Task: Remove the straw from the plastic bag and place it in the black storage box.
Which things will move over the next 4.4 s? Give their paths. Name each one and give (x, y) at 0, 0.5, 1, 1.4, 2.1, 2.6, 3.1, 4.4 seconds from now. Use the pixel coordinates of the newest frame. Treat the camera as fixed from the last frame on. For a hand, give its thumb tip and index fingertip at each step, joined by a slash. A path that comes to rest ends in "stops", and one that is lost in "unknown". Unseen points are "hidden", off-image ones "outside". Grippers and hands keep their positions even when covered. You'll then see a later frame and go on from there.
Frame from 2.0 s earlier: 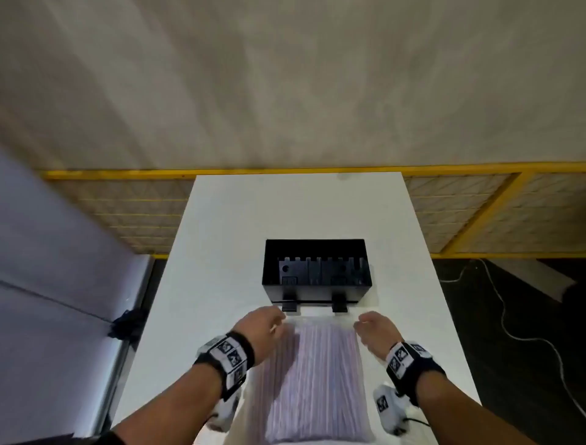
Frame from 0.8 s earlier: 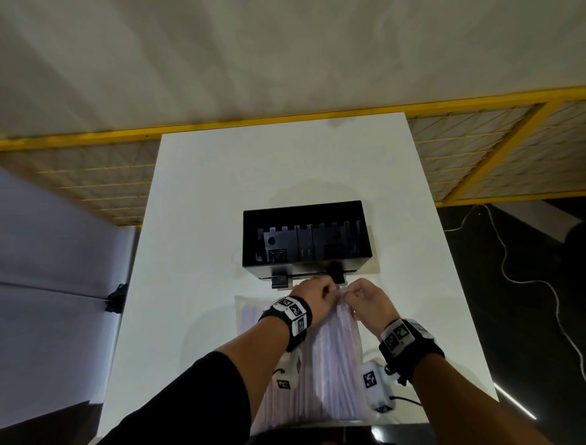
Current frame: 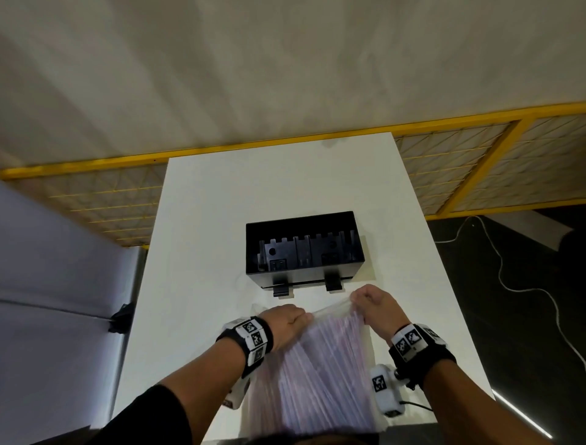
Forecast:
clear plastic bag: (316, 372) (310, 375) (310, 342) (308, 325) (311, 349) (326, 343) (329, 360) (317, 346)
bunch of pink and blue straws: (318, 376) (310, 381) (310, 350) (297, 314) (300, 332) (319, 341) (322, 342) (314, 329)
left hand: (311, 314)/(305, 321) (267, 309)/(252, 330) (247, 303)/(244, 307) (261, 326)/(268, 282) (304, 365)/(288, 306) (334, 383)/(298, 294) (333, 376)/(306, 324) (320, 367)/(305, 306)
right hand: (353, 294)/(353, 304) (353, 299)/(351, 310) (374, 287)/(370, 297) (367, 299)/(363, 304) (325, 319)/(311, 318) (341, 298)/(325, 303) (355, 334)/(345, 303) (319, 339)/(315, 323)

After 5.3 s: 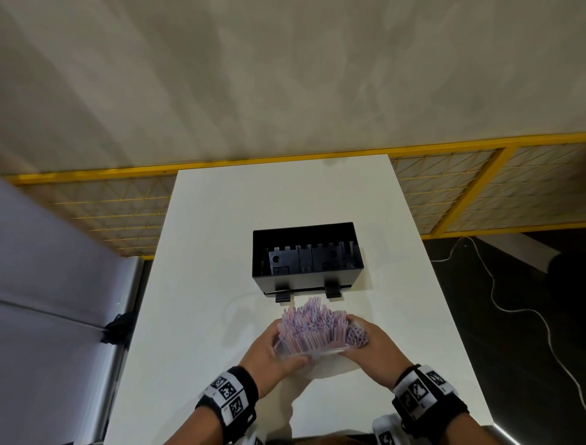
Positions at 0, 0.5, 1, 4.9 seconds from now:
clear plastic bag: (318, 353) (320, 356) (320, 359) (301, 248)
bunch of pink and blue straws: (317, 328) (322, 331) (320, 335) (300, 268)
left hand: (312, 362)/(301, 322) (310, 363)/(295, 315) (330, 377)/(303, 317) (290, 269)/(289, 259)
right hand: (328, 342)/(326, 327) (343, 347)/(344, 334) (323, 354)/(323, 317) unknown

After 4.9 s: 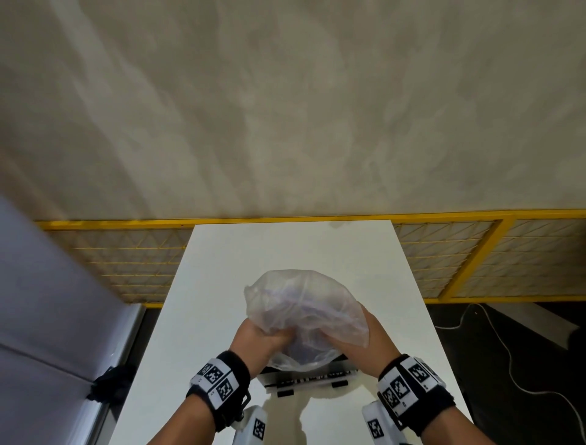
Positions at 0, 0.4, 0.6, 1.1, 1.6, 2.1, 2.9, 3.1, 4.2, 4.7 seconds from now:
clear plastic bag: (307, 314) (290, 307) (294, 303) (292, 302) (284, 311) (288, 308) (307, 320) (315, 320) (265, 279) (253, 311)
bunch of pink and blue straws: (305, 335) (299, 332) (300, 332) (293, 329) (286, 343) stops
left hand: (295, 335)/(295, 324) (274, 315)/(281, 308) (279, 310)/(282, 303) (273, 301)/(272, 289) (277, 285)/(270, 267) (265, 267)/(267, 269) (303, 289)/(306, 283) (311, 296)/(317, 290) (226, 242)/(233, 258) (212, 249)/(263, 263)

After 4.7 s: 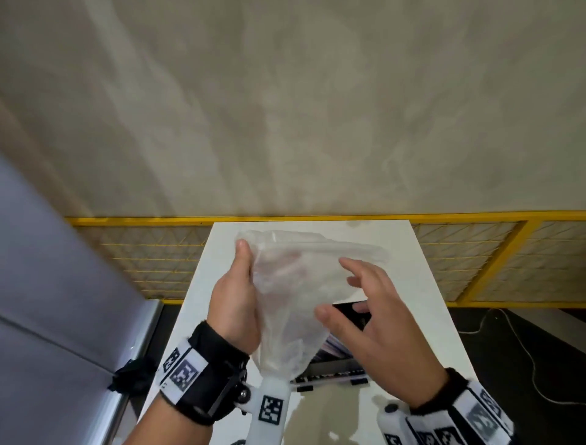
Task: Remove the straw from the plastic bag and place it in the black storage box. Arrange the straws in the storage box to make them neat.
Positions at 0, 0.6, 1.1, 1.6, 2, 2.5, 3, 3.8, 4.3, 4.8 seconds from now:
clear plastic bag: (293, 294) (314, 311) (321, 369) hidden (199, 395) (238, 341) (240, 333) stops
bunch of pink and blue straws: (307, 335) (307, 335) (307, 335) (289, 333) (294, 330) (297, 348) (300, 350) (300, 351) (305, 346) (300, 350)
black storage box: (328, 353) (328, 353) (328, 353) (328, 353) (326, 346) (335, 366) (334, 367) (344, 365) stops
single pale striped straw: hidden hidden hidden (304, 402) (304, 402) (304, 402) (304, 402) (323, 432) hidden hidden
left hand: (243, 240)/(289, 256) (293, 263)/(304, 257) (341, 359)/(328, 295) (254, 368)/(260, 376) (231, 387)/(237, 382) (261, 346)/(260, 354) (280, 412)/(277, 419) (272, 417)/(263, 429) (307, 361)/(301, 361) (318, 396)/(314, 392)
right hand: (324, 312)/(340, 258) (343, 312)/(328, 274) (327, 330)/(318, 317) (322, 353)/(322, 349) (347, 366)/(340, 368) (351, 390)/(340, 391) (364, 392)/(359, 383) (352, 408)/(346, 389) (343, 361)/(338, 362) (338, 393)/(333, 378)

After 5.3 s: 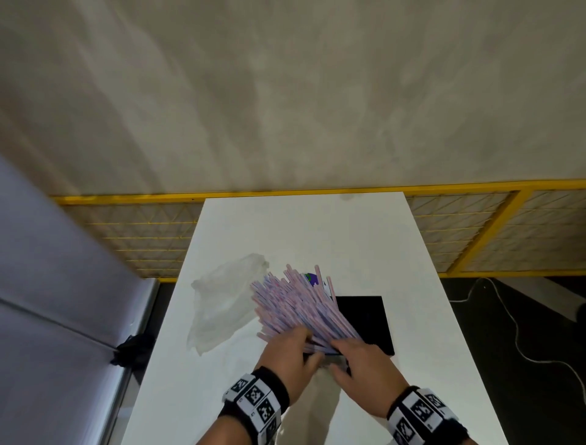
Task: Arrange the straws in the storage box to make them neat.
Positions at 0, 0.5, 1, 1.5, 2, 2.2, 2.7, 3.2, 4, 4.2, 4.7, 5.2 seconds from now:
bunch of pink and blue straws: (299, 310) (301, 308) (300, 310) (301, 310) (302, 316) (303, 314) (303, 312) (305, 309) (305, 311) (308, 312) (320, 312) (320, 312)
left hand: (321, 348)/(316, 336) (323, 353)/(324, 346) (326, 355)/(333, 352) (300, 348)/(297, 341) (272, 346)/(261, 338) (277, 349)/(270, 343) (291, 340)/(290, 343) (312, 344)/(313, 342) (297, 351)/(302, 347) (302, 351)/(307, 354) (306, 359)/(317, 356) (309, 358)/(318, 356)
right hand: (329, 361)/(325, 341) (327, 365)/(326, 354) (329, 368)/(328, 358) (320, 359)/(319, 341) (322, 357)/(321, 347) (314, 355)/(310, 339) (319, 346)/(308, 339) (318, 354)/(307, 343) (310, 351)/(321, 362) (313, 370)/(330, 359) (328, 380)/(341, 366) (327, 378)/(341, 369)

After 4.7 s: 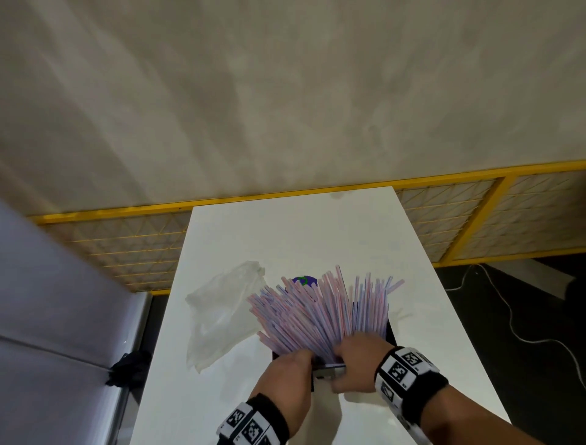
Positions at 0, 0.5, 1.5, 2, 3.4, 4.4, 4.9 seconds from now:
left hand: (309, 367)/(321, 362) (313, 365)/(322, 362) (331, 368)/(333, 358) (279, 363)/(275, 366) (285, 346)/(274, 341) (295, 344)/(292, 346) (293, 341)/(296, 344)
right hand: (334, 386)/(346, 370) (332, 384)/(346, 372) (332, 386)/(337, 371) (319, 373)/(323, 353) (299, 351)/(301, 351) (300, 353)/(293, 344) (297, 360)/(294, 346)

